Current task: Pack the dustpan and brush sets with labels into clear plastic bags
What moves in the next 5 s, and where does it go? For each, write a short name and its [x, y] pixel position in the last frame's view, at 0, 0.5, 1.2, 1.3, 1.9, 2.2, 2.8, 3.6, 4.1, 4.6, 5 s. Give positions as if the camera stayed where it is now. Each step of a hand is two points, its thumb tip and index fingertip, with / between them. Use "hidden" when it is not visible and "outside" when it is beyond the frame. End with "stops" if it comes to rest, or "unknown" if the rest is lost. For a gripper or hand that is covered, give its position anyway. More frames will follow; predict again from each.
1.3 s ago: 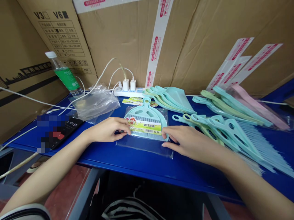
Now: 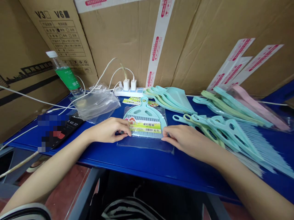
left hand: [127, 135]/[130, 139] [126, 134]/[130, 139] [128, 136]/[139, 138] [127, 135]/[138, 139] [129, 135]/[139, 139] [127, 135]/[137, 139] [126, 134]/[137, 139] [126, 134]/[140, 137] [127, 132]/[140, 133] [126, 127]/[137, 129] [132, 133]/[136, 134]
right hand: [164, 136]/[170, 143] [153, 140]/[147, 138] [153, 142]/[142, 139] [153, 142]/[143, 140] [150, 144]/[140, 139] [152, 143]/[143, 140] [154, 141]/[147, 142] [154, 141]/[143, 138] [154, 141]/[144, 136] [155, 139]/[145, 135] [156, 137]/[149, 137]

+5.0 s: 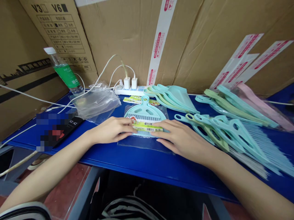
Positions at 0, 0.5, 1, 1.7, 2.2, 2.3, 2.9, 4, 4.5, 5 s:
left hand: [132, 133]/[137, 134] [129, 133]/[140, 137] [126, 132]/[137, 137] [127, 154]/[133, 138] [128, 136]/[127, 140] [129, 136]/[127, 140] [129, 136]/[126, 140] [130, 135]/[127, 140] [131, 131]/[128, 137] [129, 127]/[132, 130]
right hand: [157, 137]/[150, 137] [157, 140]/[144, 139] [163, 139]/[154, 141] [170, 136]/[163, 142] [160, 137]/[163, 139] [157, 136]/[160, 138] [154, 132]/[155, 135] [169, 136]/[157, 140] [169, 136]/[158, 142] [162, 133]/[156, 136]

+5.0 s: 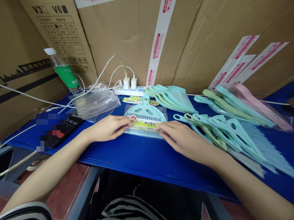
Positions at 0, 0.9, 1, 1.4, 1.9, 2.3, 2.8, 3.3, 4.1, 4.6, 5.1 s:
left hand: [129, 127]/[131, 130] [127, 124]/[127, 126] [127, 124]/[128, 125] [127, 123]/[129, 123] [127, 124]/[128, 123] [128, 124]/[127, 126] stops
right hand: [161, 132]/[155, 135] [163, 127]/[153, 126] [162, 127]/[153, 127] [162, 127]/[153, 128] [163, 128]/[152, 129] [163, 128]/[153, 129] [163, 128]/[153, 129] [163, 128]/[153, 130] [162, 129]/[154, 132] stops

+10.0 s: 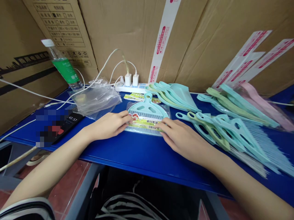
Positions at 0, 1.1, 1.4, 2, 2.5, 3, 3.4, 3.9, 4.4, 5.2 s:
left hand: [127, 124]/[130, 125] [126, 121]/[130, 123] [127, 121]/[130, 124] [124, 121]/[127, 123] [123, 120]/[126, 122] [124, 119]/[127, 121] [124, 118]/[126, 121] [134, 130]/[141, 129] [134, 132]/[145, 127] [136, 133]/[144, 126]
right hand: [162, 131]/[157, 134] [165, 127]/[155, 130] [166, 126]/[155, 127] [168, 125]/[156, 128] [169, 126]/[155, 128] [158, 130]/[146, 126] stops

